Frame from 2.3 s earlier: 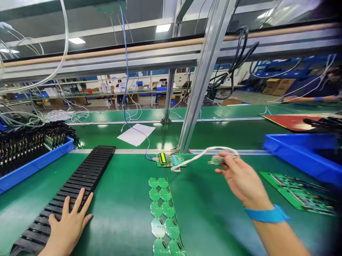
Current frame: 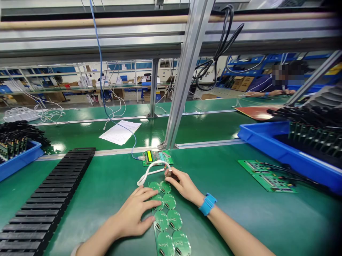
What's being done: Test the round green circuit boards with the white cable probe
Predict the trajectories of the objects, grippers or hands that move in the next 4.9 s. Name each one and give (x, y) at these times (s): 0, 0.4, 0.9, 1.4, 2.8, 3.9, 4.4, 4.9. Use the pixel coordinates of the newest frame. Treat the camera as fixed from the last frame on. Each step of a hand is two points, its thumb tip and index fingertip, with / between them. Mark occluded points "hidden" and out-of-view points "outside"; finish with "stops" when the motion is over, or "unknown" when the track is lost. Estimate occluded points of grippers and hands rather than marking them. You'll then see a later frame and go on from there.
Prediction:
panel of round green circuit boards: (167, 218) (166, 208) (166, 208) (166, 208) (171, 208) (166, 214) (165, 213) (165, 208)
white cable probe: (151, 166) (149, 167) (146, 174) (144, 175) (140, 176) (140, 171) (138, 172) (137, 171)
left hand: (152, 221)/(163, 205) (143, 196)/(146, 190) (138, 189)/(141, 183) (138, 188)/(139, 187) (164, 215)/(159, 208) (168, 236)/(159, 194) (168, 235)/(159, 195) (163, 233)/(158, 193)
right hand: (165, 177)/(166, 178) (165, 177)/(165, 178) (164, 179)/(164, 180) (163, 179)/(163, 180) (162, 178)/(162, 180) (158, 176)/(157, 174) (157, 178)/(156, 179) (156, 178)/(154, 177)

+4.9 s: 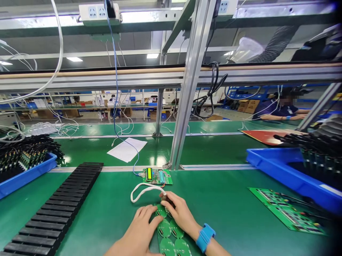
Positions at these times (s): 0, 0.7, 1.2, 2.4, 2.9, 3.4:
left hand: outside/(163, 218) outside/(164, 220) outside/(166, 221) outside/(166, 222) (161, 255)/(161, 215) (159, 251)/(159, 213)
right hand: (162, 200)/(159, 199) (162, 200)/(159, 199) (162, 200)/(159, 198) (162, 201)/(158, 198) (169, 200)/(167, 198) (170, 203)/(169, 202)

